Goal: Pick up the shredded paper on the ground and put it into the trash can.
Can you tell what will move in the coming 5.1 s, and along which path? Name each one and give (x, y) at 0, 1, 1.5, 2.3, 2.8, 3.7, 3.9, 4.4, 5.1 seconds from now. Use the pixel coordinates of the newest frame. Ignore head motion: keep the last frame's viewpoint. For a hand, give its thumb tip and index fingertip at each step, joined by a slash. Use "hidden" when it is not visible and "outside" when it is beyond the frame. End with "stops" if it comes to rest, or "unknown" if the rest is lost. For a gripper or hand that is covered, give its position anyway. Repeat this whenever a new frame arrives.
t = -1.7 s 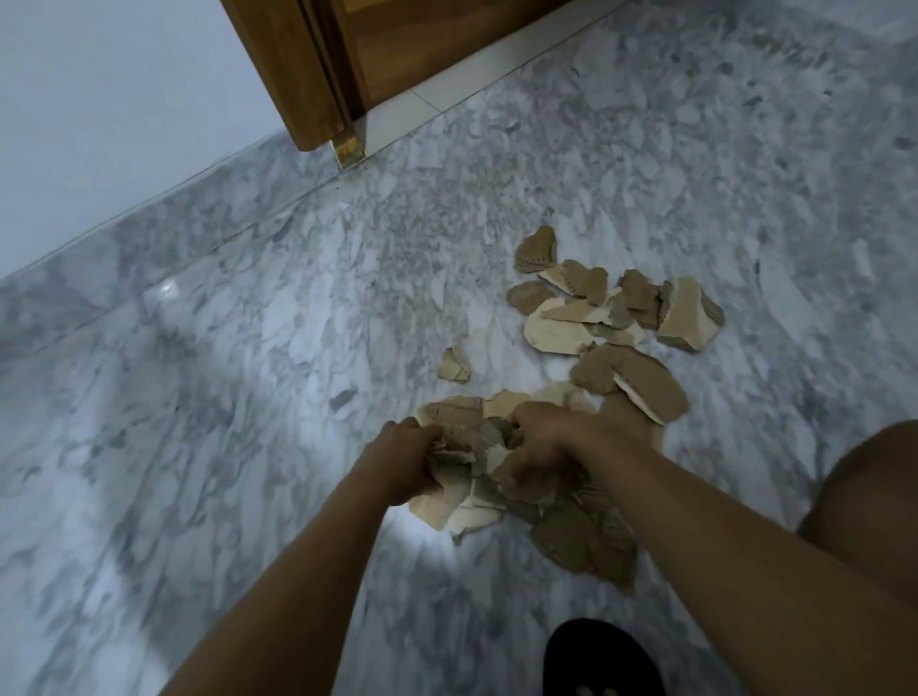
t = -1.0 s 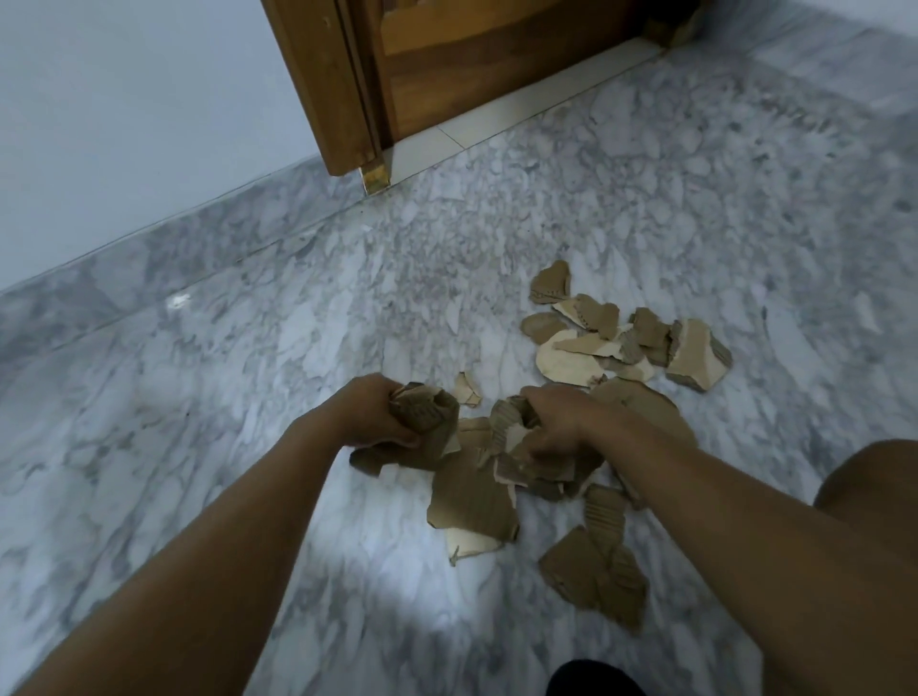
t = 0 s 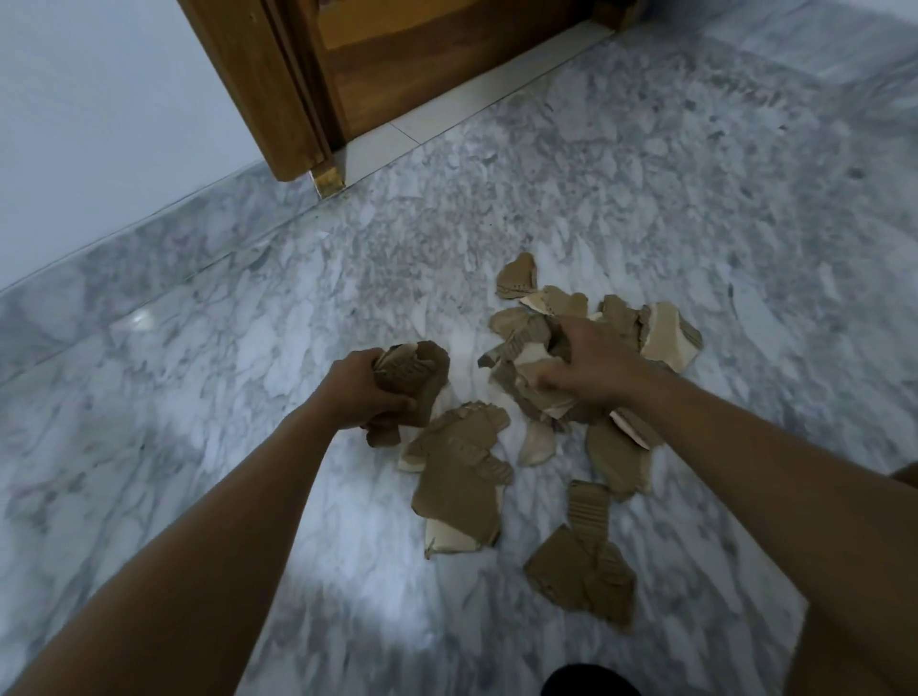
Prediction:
bunch of torn cardboard scraps: (516, 370) (501, 438) (513, 420) outside hidden hidden hidden hidden hidden
left hand: (412, 409)/(398, 381) (418, 468)/(409, 439) (404, 426)/(388, 404) outside unknown
right hand: (534, 372)/(541, 334) (517, 435)/(536, 414) (513, 418)/(546, 411) outside unknown

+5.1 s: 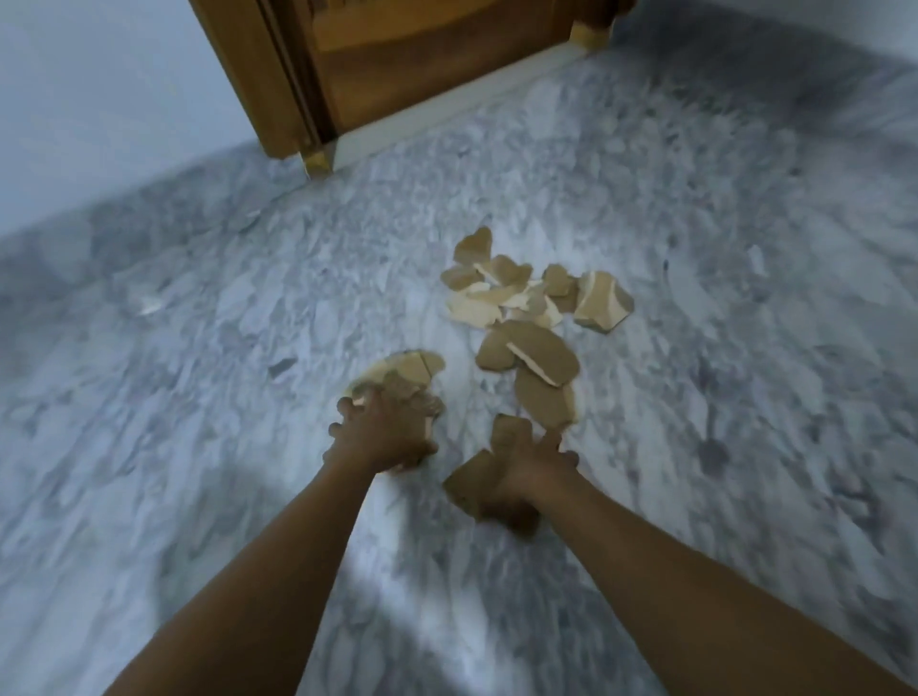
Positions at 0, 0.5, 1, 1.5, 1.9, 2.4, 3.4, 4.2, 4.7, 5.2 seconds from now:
handful of brown and cream cardboard scraps: (402, 395) (398, 410) (383, 422) (405, 446) (415, 445) (445, 404) (450, 381) (420, 387) (397, 396) (419, 372)
handful of brown cardboard scraps: (492, 481) (488, 466) (512, 463) (508, 465) (508, 478) (487, 470) (541, 405) (514, 484) (477, 517) (504, 434)
left hand: (446, 442)/(381, 393) (403, 450)/(361, 411) (363, 391)/(352, 404) (407, 470)/(374, 425) (415, 473)/(376, 446) (444, 421)/(408, 369) (459, 402)/(407, 367) (420, 408)/(398, 388) (401, 418)/(381, 401) (407, 376)/(399, 375)
right hand: (470, 490)/(527, 414) (491, 475)/(510, 460) (482, 450)/(510, 438) (499, 484)/(517, 423) (504, 501)/(512, 486) (492, 471)/(493, 434) (541, 398)/(575, 365) (532, 516)/(521, 474) (494, 520)/(488, 485) (529, 470)/(511, 430)

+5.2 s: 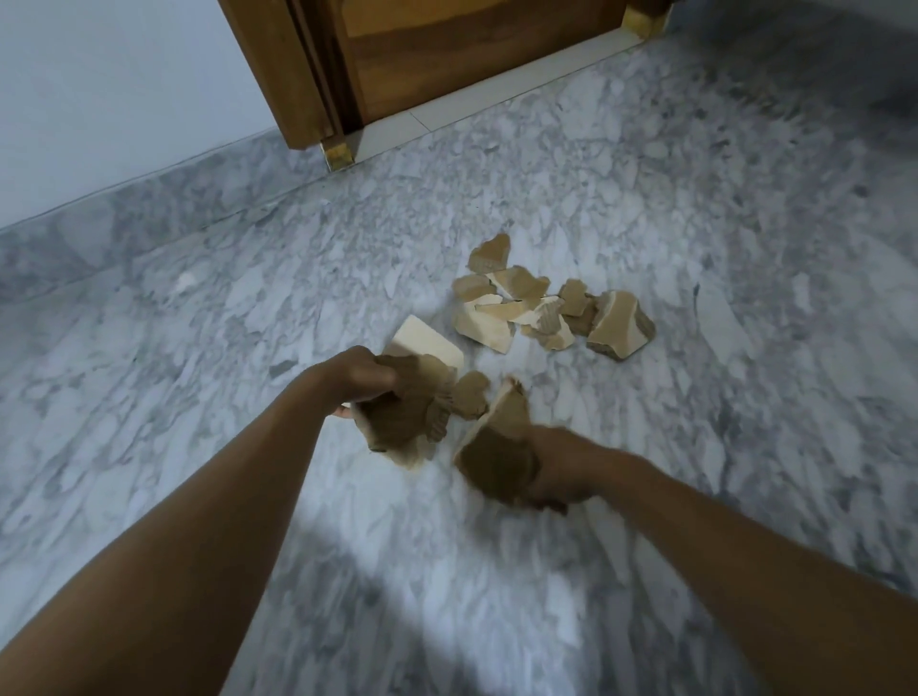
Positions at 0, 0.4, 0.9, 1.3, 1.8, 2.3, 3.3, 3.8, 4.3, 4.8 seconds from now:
handful of brown and cream cardboard scraps: (410, 392) (465, 400) (461, 414) (416, 405) (404, 387) (487, 384) (503, 407) (505, 406) (505, 305) (488, 331)
handful of brown cardboard scraps: (498, 462) (505, 429) (511, 434) (493, 428) (461, 436) (579, 399) (583, 401) (628, 390) (682, 317) (618, 317)
left hand: (399, 393)/(393, 389) (487, 393)/(433, 371) (478, 415)/(448, 395) (433, 403)/(401, 390) (416, 392)/(392, 372) (494, 399)/(475, 359) (505, 414)/(490, 385) (512, 416)/(506, 383) (509, 311)/(505, 276) (488, 343)/(482, 311)
right hand: (517, 507)/(506, 459) (508, 448)/(518, 411) (511, 437)/(534, 410) (507, 429)/(525, 405) (480, 456)/(493, 420) (588, 406)/(587, 370) (596, 427)/(601, 377) (635, 402)/(646, 373) (657, 341)/(685, 321) (599, 326)/(640, 309)

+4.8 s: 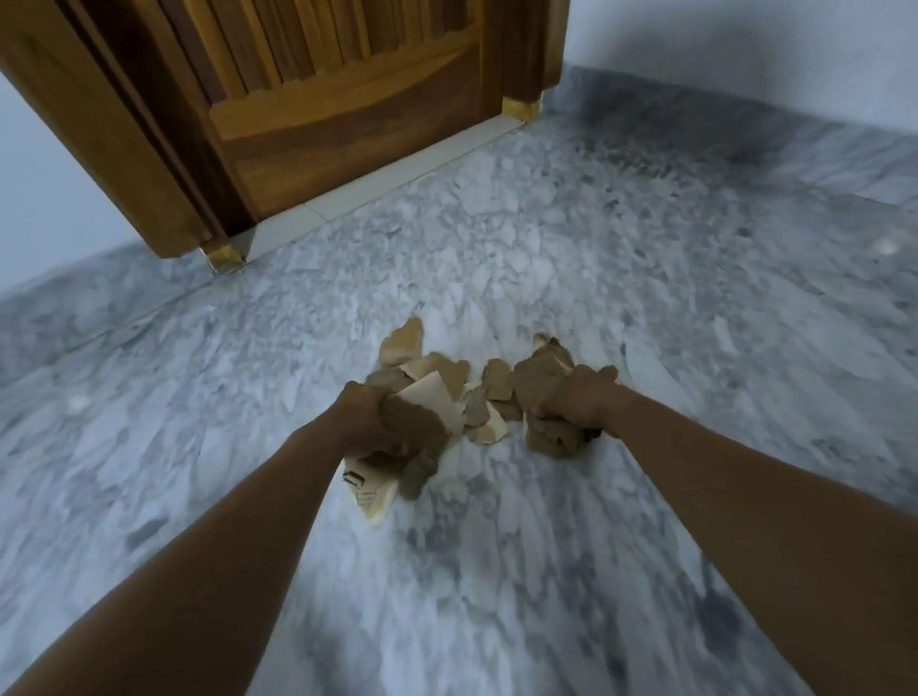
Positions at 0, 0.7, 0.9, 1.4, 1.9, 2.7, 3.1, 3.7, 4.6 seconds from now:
handful of brown and cream cardboard scraps: (406, 438) (416, 468) (429, 482) (347, 447) (380, 409) (387, 403) (409, 420) (409, 418) (402, 372)
handful of brown cardboard scraps: (548, 395) (561, 452) (589, 429) (514, 364) (470, 394) (510, 357) (565, 439) (570, 479) (458, 350)
left hand: (406, 454)/(396, 413) (421, 487)/(396, 432) (434, 503)/(414, 460) (375, 450)/(357, 436) (382, 409)/(391, 392) (395, 404)/(388, 390) (414, 414)/(402, 397) (412, 421)/(415, 395) (423, 357)/(418, 327)
right hand: (529, 411)/(570, 381) (552, 462)/(583, 445) (579, 450)/(594, 428) (514, 383)/(534, 351) (469, 414)/(494, 373) (506, 376)/(520, 338) (578, 472)/(570, 430) (582, 506)/(584, 467) (459, 368)/(479, 341)

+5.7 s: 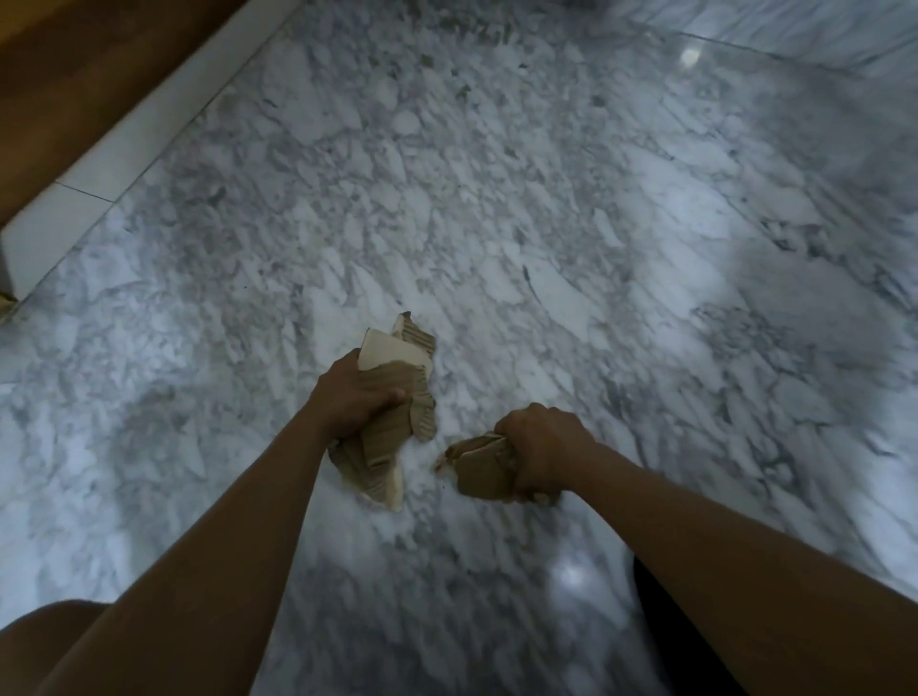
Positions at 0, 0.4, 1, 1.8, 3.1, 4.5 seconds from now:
handful of brown and cream cardboard scraps: (390, 409) (428, 386) (749, 320) hidden outside hidden
handful of brown cardboard scraps: (488, 468) (547, 408) (826, 320) hidden outside hidden
left hand: (412, 394)/(387, 361) (454, 367)/(429, 335) (875, 252)/(860, 246) unknown
right hand: (519, 487)/(508, 454) (544, 447)/(551, 419) (876, 335)/(841, 319) unknown

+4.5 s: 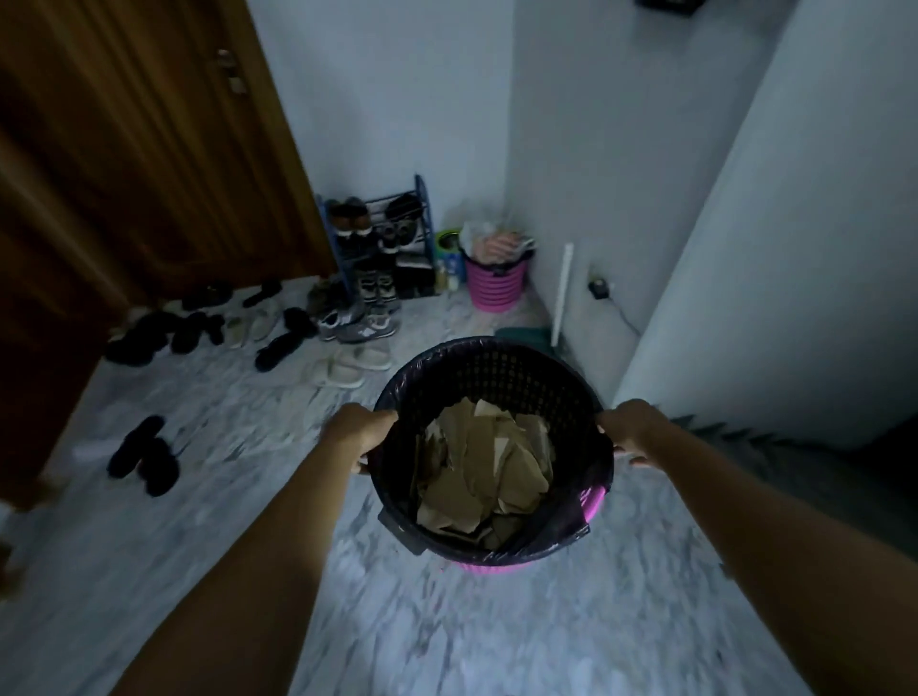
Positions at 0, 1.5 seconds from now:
handful of brown and cream cardboard scraps: (459, 474) (535, 362)
handful of brown cardboard scraps: (509, 466) (554, 368)
pink trash basket with black liner: (492, 456) (546, 383)
left hand: (396, 416)/(388, 437) (523, 347)/(509, 349)
right hand: (602, 423)/(606, 438) (580, 358)/(592, 357)

